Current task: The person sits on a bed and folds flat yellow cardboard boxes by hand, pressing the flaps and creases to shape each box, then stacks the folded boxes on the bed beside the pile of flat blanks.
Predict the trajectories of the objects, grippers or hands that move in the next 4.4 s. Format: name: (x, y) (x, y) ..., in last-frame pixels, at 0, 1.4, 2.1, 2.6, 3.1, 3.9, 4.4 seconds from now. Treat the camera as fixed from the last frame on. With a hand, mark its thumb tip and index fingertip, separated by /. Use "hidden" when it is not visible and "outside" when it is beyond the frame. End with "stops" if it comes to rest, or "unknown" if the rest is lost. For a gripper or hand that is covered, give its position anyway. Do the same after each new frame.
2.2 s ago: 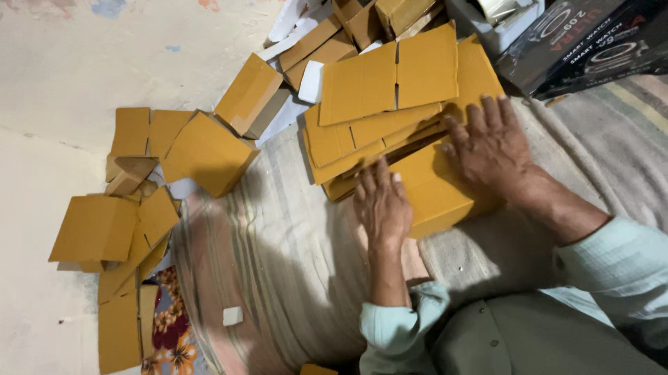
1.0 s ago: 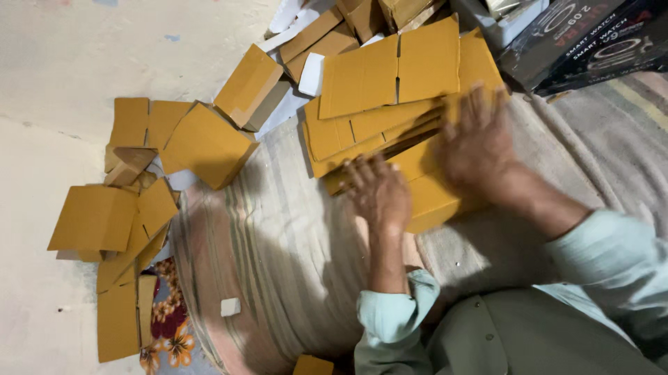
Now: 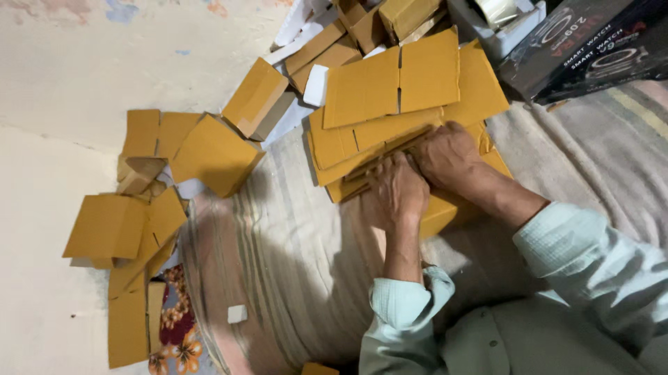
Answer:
left hand: (410, 166)/(398, 156) (416, 193)/(400, 170) (392, 184)/(386, 193) (408, 197)/(405, 180) (426, 223)/(392, 191) (410, 231)/(390, 195) (413, 209)/(395, 185)
right hand: (423, 158)/(430, 158) (460, 181)/(456, 138) (469, 154)/(480, 135) (470, 167)/(467, 134) (504, 176)/(496, 167) (415, 203)/(423, 161) (461, 181)/(471, 146)

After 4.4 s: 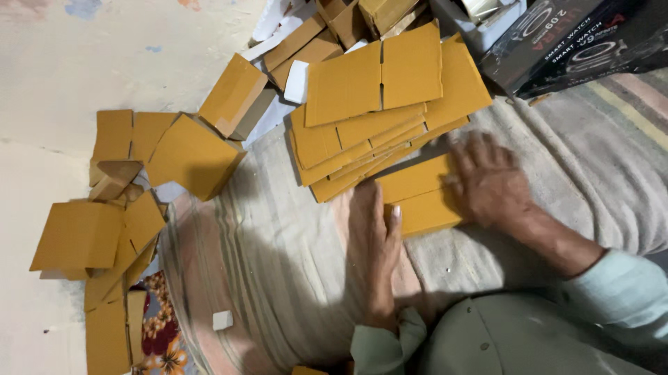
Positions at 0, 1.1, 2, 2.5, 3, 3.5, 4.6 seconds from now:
left hand: (398, 209)/(379, 184) (402, 164)/(395, 169) (409, 161)/(405, 155) (408, 169)/(401, 169) (436, 241)/(407, 183) (431, 235)/(411, 179) (387, 217)/(365, 192)
right hand: (446, 178)/(455, 142) (416, 171)/(426, 154) (396, 175)/(406, 168) (404, 176)/(411, 159) (428, 238)/(409, 175) (441, 234)/(422, 169) (456, 195)/(472, 147)

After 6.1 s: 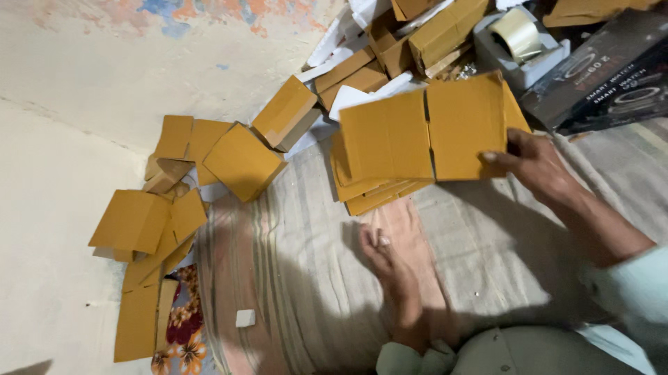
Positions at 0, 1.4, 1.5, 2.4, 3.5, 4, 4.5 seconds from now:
yellow cardboard box: (424, 133) (452, 216) (452, 212) (453, 205) (453, 205) (454, 202) (451, 207)
left hand: (381, 237)/(362, 224) (413, 207)/(390, 175) (407, 204)/(389, 176) (415, 238)/(411, 210) (407, 215)/(397, 189) (432, 193)/(418, 170) (419, 176)/(408, 185)
right hand: (484, 155)/(484, 150) (481, 180)/(479, 171) (480, 165)/(472, 162) (513, 182)/(464, 177) (416, 226)/(413, 187) (440, 203)/(439, 166) (444, 177)/(455, 147)

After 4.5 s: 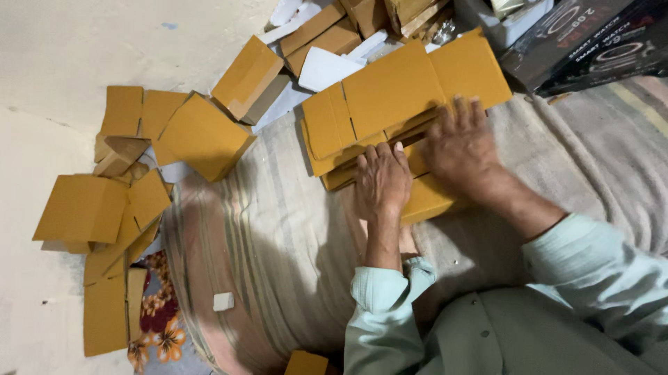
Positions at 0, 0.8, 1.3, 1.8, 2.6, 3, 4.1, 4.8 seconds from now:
left hand: (397, 146)/(386, 156) (408, 145)/(401, 153) (398, 148)/(390, 155) (400, 155)/(393, 161) (415, 222)/(390, 172) (426, 220)/(396, 171) (388, 170)/(372, 168) (393, 201)/(345, 171)
right hand: (423, 146)/(434, 113) (424, 151)/(433, 143) (433, 145)/(440, 138) (429, 157)/(431, 139) (453, 205)/(437, 147) (457, 192)/(442, 152) (442, 155)/(458, 128) (477, 184)/(459, 139)

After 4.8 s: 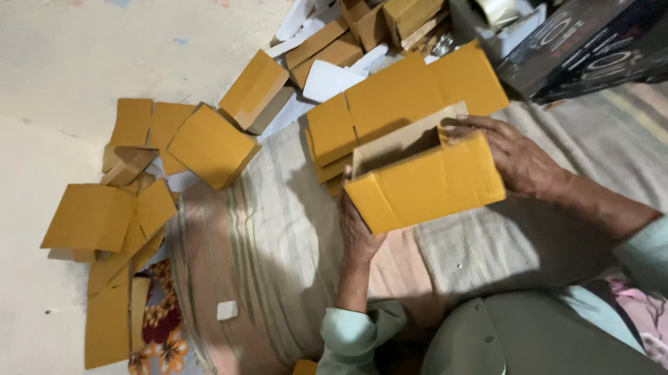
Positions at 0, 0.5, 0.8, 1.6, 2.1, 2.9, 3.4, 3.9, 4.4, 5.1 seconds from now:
yellow cardboard box: (423, 175) (436, 178) (433, 179) (435, 179) (442, 180) (440, 180) (441, 179) (445, 180) (441, 183) (439, 186)
left hand: (397, 205)/(349, 176) (418, 228)/(392, 187) (409, 206)/(400, 194) (396, 204)/(389, 175) (388, 213)/(381, 175) (390, 215)/(380, 179) (434, 174)/(416, 157) (435, 145)/(427, 152) (427, 150)/(420, 156) (413, 158)/(407, 162)
right hand: (478, 187)/(459, 143) (482, 227)/(458, 181) (469, 201)/(456, 170) (437, 180)/(457, 138) (387, 208)/(381, 171) (396, 195)/(395, 162) (439, 170)/(445, 142) (451, 136)/(448, 127) (444, 136)/(448, 131) (445, 130)/(451, 134)

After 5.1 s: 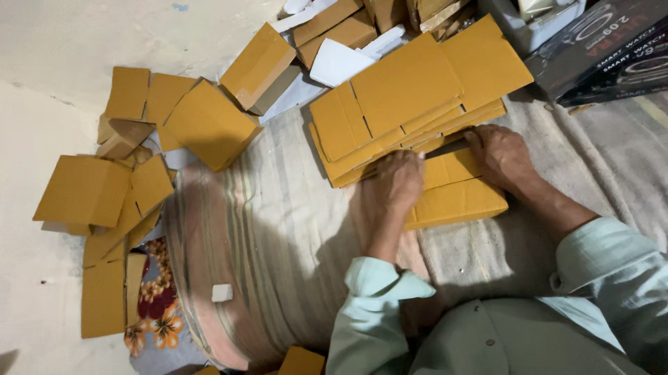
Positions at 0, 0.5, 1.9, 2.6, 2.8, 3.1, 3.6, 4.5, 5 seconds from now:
left hand: (422, 154)/(415, 157) (453, 154)/(445, 156) (439, 228)/(406, 184) (432, 218)/(421, 179) (430, 226)/(412, 186) (418, 185)/(392, 166) (409, 209)/(381, 184) (331, 188)/(322, 182) (344, 125)/(317, 125)
right hand: (460, 128)/(466, 131) (461, 132)/(466, 129) (461, 219)/(475, 158) (443, 228)/(444, 177) (445, 229)/(452, 168) (456, 187)/(465, 150) (476, 189)/(503, 141) (384, 180)/(395, 132) (419, 85)/(448, 22)

